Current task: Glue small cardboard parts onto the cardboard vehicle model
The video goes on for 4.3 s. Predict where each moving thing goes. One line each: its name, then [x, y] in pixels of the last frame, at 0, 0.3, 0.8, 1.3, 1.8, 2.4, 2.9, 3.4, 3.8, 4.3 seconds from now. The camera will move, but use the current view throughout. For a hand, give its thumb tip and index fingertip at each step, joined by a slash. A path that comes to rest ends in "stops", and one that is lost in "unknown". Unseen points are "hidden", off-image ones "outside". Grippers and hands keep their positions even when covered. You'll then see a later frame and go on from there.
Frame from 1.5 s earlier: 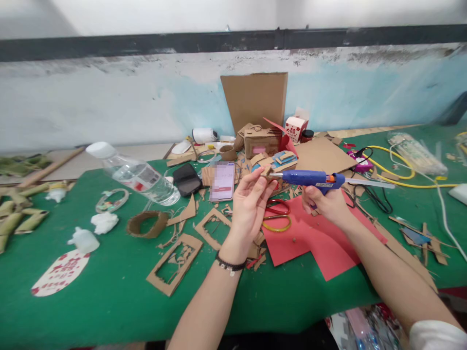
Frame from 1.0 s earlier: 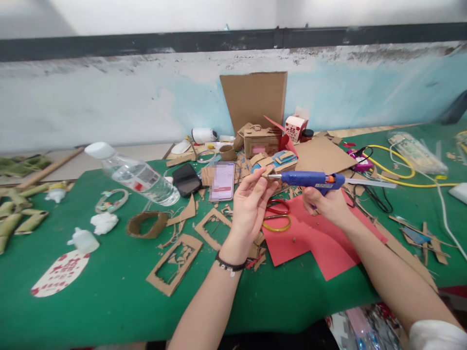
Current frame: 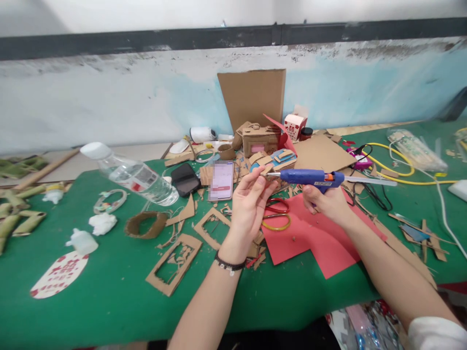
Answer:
small cardboard piece: [267, 170] [268, 170] [270, 174] [273, 178] [275, 180] [273, 180] [271, 179] [270, 178] stops
right hand: [301, 184]/[305, 196] [300, 184]/[305, 194] [301, 181]/[309, 199] [305, 183]/[309, 198] [304, 182]/[308, 195] [303, 181]/[307, 193] [303, 182]/[309, 194] [303, 181]/[313, 199] stops

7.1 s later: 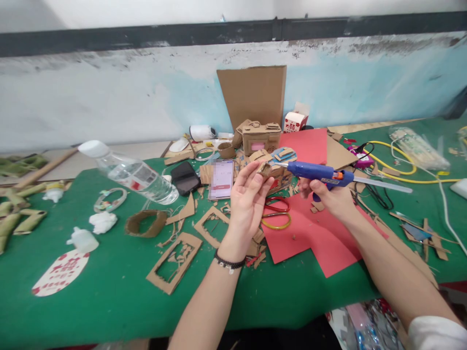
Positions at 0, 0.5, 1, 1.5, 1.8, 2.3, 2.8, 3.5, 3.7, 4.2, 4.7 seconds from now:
right hand: [308, 181]/[304, 188] [308, 179]/[302, 188] [306, 179]/[310, 191] [308, 177]/[300, 182] [318, 177]/[309, 189] [307, 180]/[310, 197] [306, 182]/[309, 198] [306, 181]/[316, 202] stops

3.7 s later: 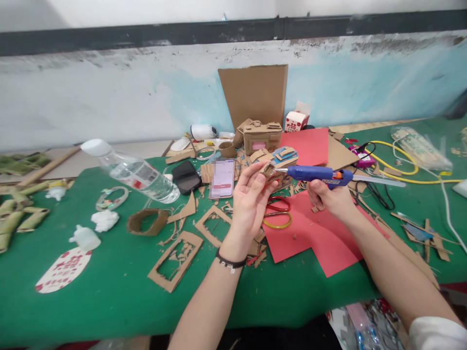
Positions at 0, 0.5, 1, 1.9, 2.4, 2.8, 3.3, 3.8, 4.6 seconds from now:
right hand: [308, 180]/[317, 201] [308, 179]/[317, 200] [308, 178]/[316, 200] [308, 178]/[302, 181] [309, 185]/[313, 199] [307, 186]/[311, 198] [305, 186]/[310, 199] [304, 186]/[309, 198] [301, 188]/[305, 196]

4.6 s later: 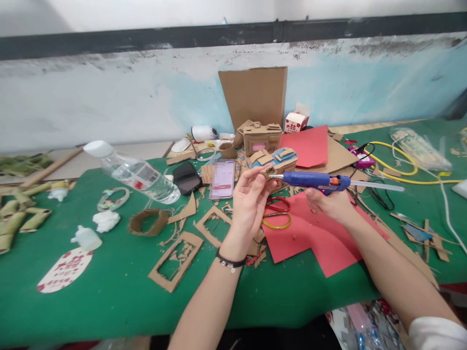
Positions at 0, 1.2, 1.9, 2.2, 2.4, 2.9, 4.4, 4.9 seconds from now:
blue hot glue gun: [316, 181] [318, 179] [318, 179] [319, 180] [323, 176] [321, 175] [330, 167] [338, 145]
left hand: [264, 176]/[261, 170] [269, 177]/[265, 172] [269, 178]/[266, 174] [273, 179]/[267, 175] [275, 179]/[268, 174] [270, 176]/[266, 173] [273, 179]/[267, 175] [269, 178]/[261, 168]
right hand: [300, 188]/[304, 196] [300, 187]/[308, 196] [301, 187]/[309, 198] [303, 187]/[311, 200] [310, 185]/[308, 196] [315, 181]/[302, 192] [321, 169]/[312, 183] [323, 151]/[326, 145]

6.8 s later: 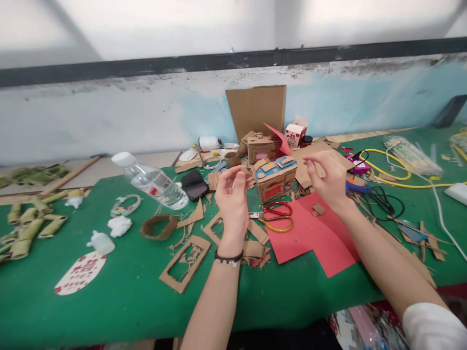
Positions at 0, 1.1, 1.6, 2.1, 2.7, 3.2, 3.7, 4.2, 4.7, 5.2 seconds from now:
small cardboard piece: [244, 172] [249, 172] [251, 163] [270, 159] [273, 160] [272, 162] [272, 162] [272, 163] [269, 163] [283, 168]
cardboard vehicle model with blue trim: [276, 180] [276, 180] [276, 180] [276, 180] [276, 180] [276, 180] [276, 180] [276, 180] [274, 178] [282, 170]
left hand: [243, 172]/[239, 169] [251, 172]/[241, 169] [252, 164]/[245, 159] [271, 162]/[273, 160] [273, 164]/[276, 162] [273, 164]/[276, 162] [273, 165]/[276, 163] [271, 158]/[273, 159] [274, 191]/[262, 166] [281, 189]/[279, 171]
right hand: [309, 162]/[301, 160] [307, 174]/[300, 172] [308, 173]/[301, 172] [309, 172]/[300, 171] [308, 172]/[300, 171] [308, 173]/[300, 171] [308, 172]/[300, 172] [308, 172]/[300, 171] [294, 180]/[292, 158] [307, 170]/[303, 154]

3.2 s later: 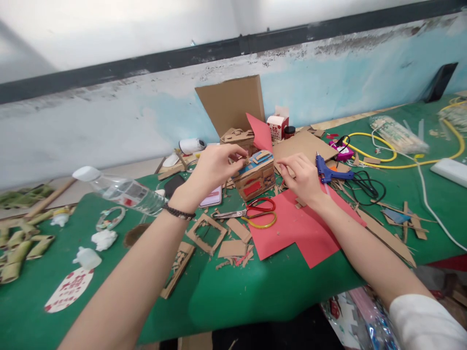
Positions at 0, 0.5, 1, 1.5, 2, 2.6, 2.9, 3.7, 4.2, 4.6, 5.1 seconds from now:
small cardboard piece: [245, 158] [245, 159] [244, 161] [243, 161] [255, 164] [261, 171] [261, 171] [255, 170] [253, 159] [254, 159] [248, 155]
cardboard vehicle model with blue trim: [255, 176] [255, 176] [255, 176] [253, 174] [258, 166] [260, 170] [261, 171] [259, 172] [256, 174] [258, 175] [261, 173]
left hand: [246, 161]/[250, 159] [246, 162]/[249, 160] [243, 155]/[246, 155] [253, 188]/[238, 164] [257, 186]/[250, 168] [259, 192]/[256, 174] [261, 193]/[257, 174] [261, 191]/[248, 168] [251, 185]/[241, 163] [253, 183]/[246, 160] [254, 188]/[237, 164]
right hand: [282, 166]/[275, 165] [282, 166]/[274, 166] [283, 165]/[275, 165] [270, 175]/[266, 152] [278, 164]/[277, 147] [269, 171]/[280, 154] [270, 171]/[279, 155] [273, 167]/[275, 153] [266, 176]/[268, 152] [268, 175]/[272, 152] [269, 174]/[278, 149]

